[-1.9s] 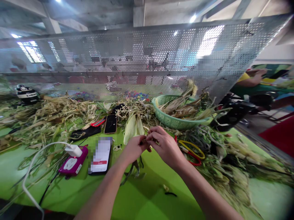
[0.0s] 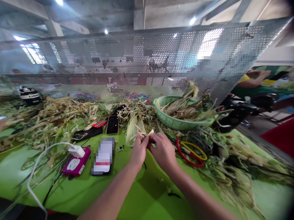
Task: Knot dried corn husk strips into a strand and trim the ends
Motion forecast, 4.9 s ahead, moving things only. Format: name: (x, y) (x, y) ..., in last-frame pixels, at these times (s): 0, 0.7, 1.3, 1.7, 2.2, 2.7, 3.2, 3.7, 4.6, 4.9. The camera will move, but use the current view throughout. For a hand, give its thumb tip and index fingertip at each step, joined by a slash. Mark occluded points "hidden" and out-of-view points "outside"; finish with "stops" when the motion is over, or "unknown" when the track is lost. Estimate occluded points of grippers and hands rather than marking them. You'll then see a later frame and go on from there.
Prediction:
knotted corn husk strand: (147, 136) (146, 137) (148, 136) (147, 137) (141, 136) (148, 139) (148, 137) (155, 142) (160, 147) (162, 145)
left hand: (149, 135)/(148, 136) (147, 134)/(146, 136) (149, 134)/(150, 136) (148, 134)/(149, 136) (139, 128)/(142, 132) (145, 131)/(147, 138) (147, 132)/(148, 138) (154, 137)/(155, 148) (165, 149)/(166, 153) (169, 153)/(168, 158)
right hand: (148, 141)/(149, 142) (148, 140)/(148, 139) (150, 140)/(150, 142) (150, 140)/(151, 143) (147, 147)/(147, 149) (151, 135)/(153, 140) (153, 135)/(150, 137) (155, 132)/(158, 137) (155, 140)/(156, 142) (156, 138)/(158, 140)

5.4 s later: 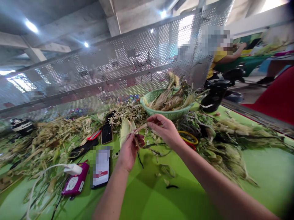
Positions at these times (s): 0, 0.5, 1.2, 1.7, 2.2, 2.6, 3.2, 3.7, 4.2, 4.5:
left hand: (135, 133)/(138, 131) (136, 134)/(137, 129) (133, 133)/(135, 134) (136, 134)/(137, 129) (140, 138)/(141, 137) (140, 138)/(141, 138) (141, 138)/(143, 140) (137, 135)/(140, 137) (140, 136)/(142, 137) (140, 136)/(142, 137)
right hand: (148, 124)/(146, 122) (141, 139)/(141, 140) (138, 142)/(141, 148) (143, 134)/(141, 131) (140, 136)/(143, 137) (140, 135)/(143, 137) (142, 137)/(139, 135) (140, 135)/(142, 132) (141, 137)/(143, 138) (141, 136)/(143, 137)

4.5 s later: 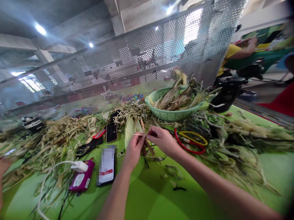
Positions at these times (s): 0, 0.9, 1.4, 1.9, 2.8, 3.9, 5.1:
left hand: (146, 136)/(147, 136) (149, 138)/(150, 139) (142, 134)/(143, 136) (142, 135)/(141, 136) (138, 133)/(138, 135) (141, 135)/(141, 137) (141, 135)/(140, 136)
right hand: (147, 136)/(149, 137) (148, 133)/(150, 134) (147, 133)/(149, 134) (147, 133)/(148, 132) (143, 139)/(145, 143) (145, 137)/(144, 138) (143, 143)/(140, 143)

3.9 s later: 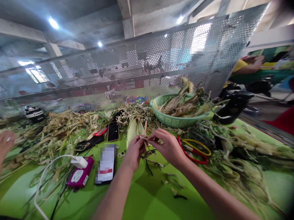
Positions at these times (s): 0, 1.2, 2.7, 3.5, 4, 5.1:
left hand: (146, 138)/(145, 139) (146, 138)/(144, 139) (146, 137)/(146, 140) (143, 135)/(142, 139) (152, 142)/(153, 142) (149, 140)/(148, 145)
right hand: (150, 140)/(149, 141) (147, 146)/(143, 146) (150, 139)/(151, 141) (150, 142)/(148, 140) (152, 137)/(153, 136) (149, 139)/(149, 141)

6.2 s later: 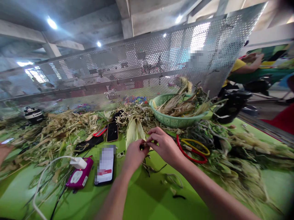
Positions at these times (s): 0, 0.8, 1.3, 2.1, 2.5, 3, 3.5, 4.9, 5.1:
knotted corn husk strand: (144, 145) (146, 144) (148, 145) (139, 143) (142, 144) (141, 145) (143, 140) stops
left hand: (148, 146)/(147, 149) (152, 144)/(149, 147) (154, 146)/(151, 147) (140, 136)/(137, 135) (143, 138)/(141, 138) (141, 137)/(139, 139) (141, 138)/(142, 139) (139, 135)/(138, 140) (140, 136)/(138, 140)
right hand: (149, 142)/(148, 143) (148, 139)/(151, 138) (148, 141)/(150, 140) (142, 146)/(141, 147) (142, 147)/(144, 148) (146, 150)/(145, 152) (150, 144)/(150, 148) (152, 142)/(153, 146) (150, 140)/(152, 144)

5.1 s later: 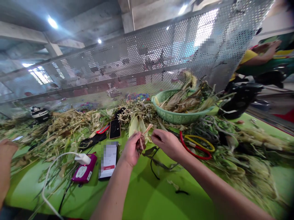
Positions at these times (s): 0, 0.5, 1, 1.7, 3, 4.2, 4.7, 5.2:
knotted corn husk strand: (144, 137) (152, 140) (153, 144) (158, 144) (144, 138) (149, 136) (149, 137) (157, 135)
left hand: (142, 132)/(140, 136) (153, 138)/(156, 142) (157, 142)/(159, 150) (156, 140)/(161, 147) (141, 132)/(143, 135) (149, 135)/(151, 138) (151, 136)/(151, 137) (157, 141)/(156, 145)
right hand: (153, 137)/(155, 141) (154, 132)/(156, 137) (150, 137)/(149, 138) (155, 130)/(153, 127) (151, 138)/(152, 140) (150, 133)/(153, 136) (150, 133)/(152, 135) (158, 127)/(161, 129)

